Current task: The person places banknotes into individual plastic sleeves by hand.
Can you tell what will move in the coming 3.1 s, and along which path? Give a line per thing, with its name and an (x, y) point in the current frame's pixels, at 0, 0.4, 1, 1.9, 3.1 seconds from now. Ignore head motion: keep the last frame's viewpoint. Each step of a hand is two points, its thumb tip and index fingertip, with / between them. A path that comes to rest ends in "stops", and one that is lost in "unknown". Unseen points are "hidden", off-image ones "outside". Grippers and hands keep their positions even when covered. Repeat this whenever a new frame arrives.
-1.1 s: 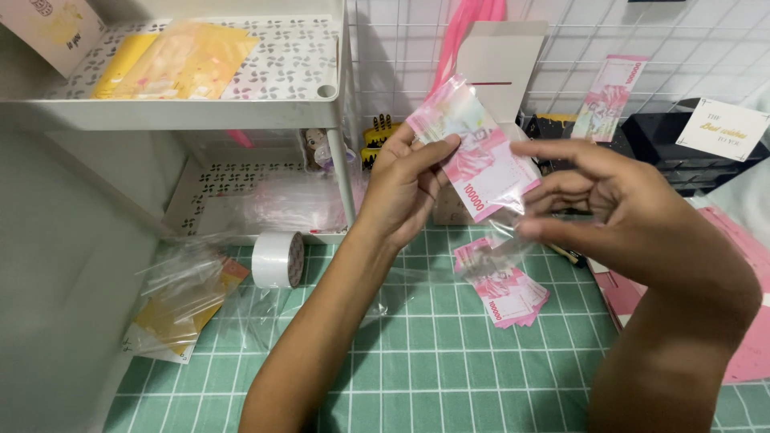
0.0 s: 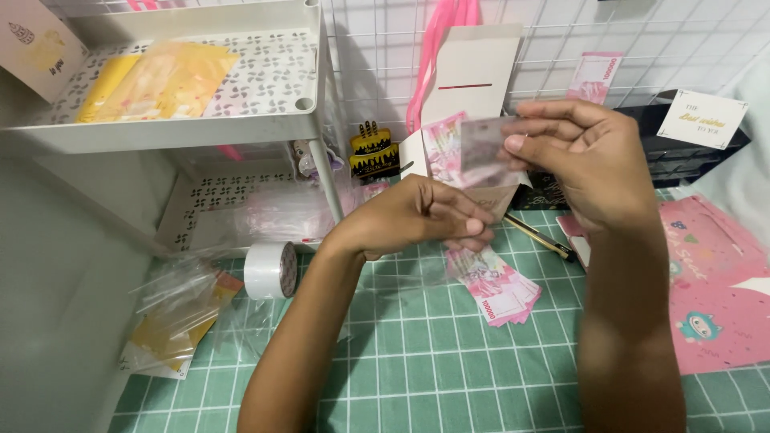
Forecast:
clear plastic sleeve strip: (484, 166) (486, 181) (490, 182) (473, 178) (466, 168)
pink banknote: (491, 280) (491, 280) (491, 280) (482, 276) (549, 247)
left hand: (474, 235)/(495, 223) (484, 214)/(488, 200) (488, 223)/(483, 207) (474, 207)/(484, 156) (483, 211)/(465, 106)
right hand: (510, 147)/(517, 109) (505, 171)/(508, 111) (514, 138)/(528, 110) (469, 279)/(507, 260) (545, 231)/(529, 208)

